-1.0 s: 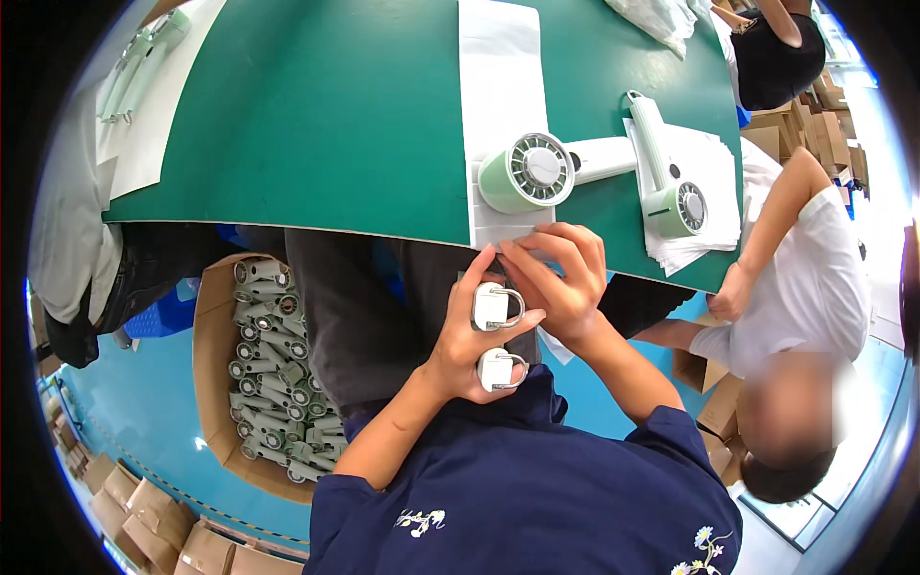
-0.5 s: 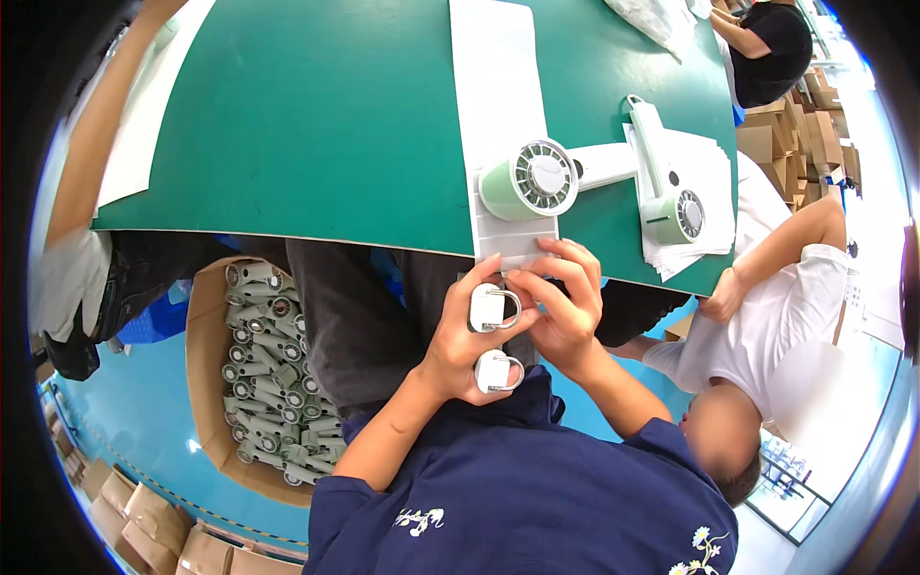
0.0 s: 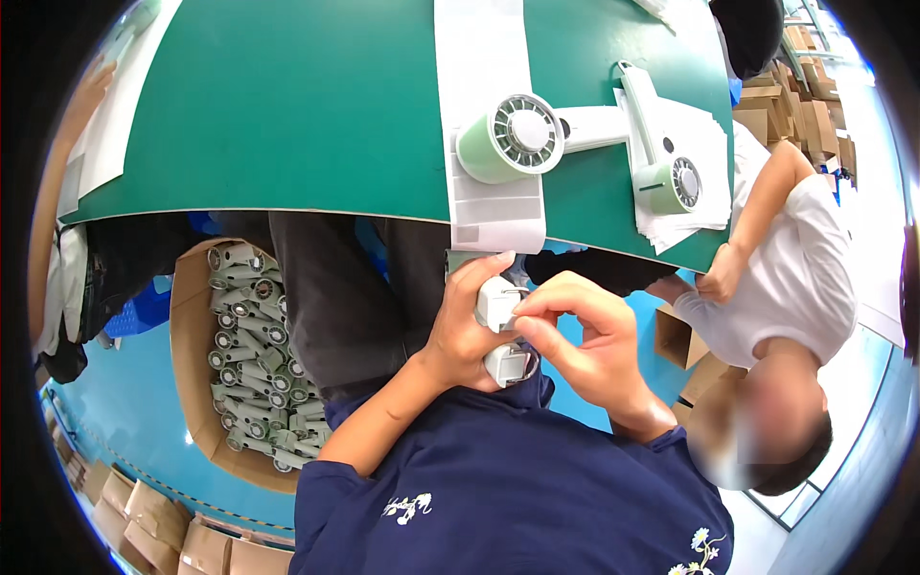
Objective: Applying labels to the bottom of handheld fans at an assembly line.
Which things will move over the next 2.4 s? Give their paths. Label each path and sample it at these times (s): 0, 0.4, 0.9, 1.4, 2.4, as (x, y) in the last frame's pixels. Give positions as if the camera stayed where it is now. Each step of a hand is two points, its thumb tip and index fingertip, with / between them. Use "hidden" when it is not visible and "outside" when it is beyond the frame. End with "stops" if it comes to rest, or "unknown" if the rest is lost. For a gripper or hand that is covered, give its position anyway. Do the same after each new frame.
right hand: (523, 329)/(522, 313) (514, 319)/(515, 304) (511, 319)/(512, 303) (521, 315)/(518, 297) (528, 373)/(526, 361)

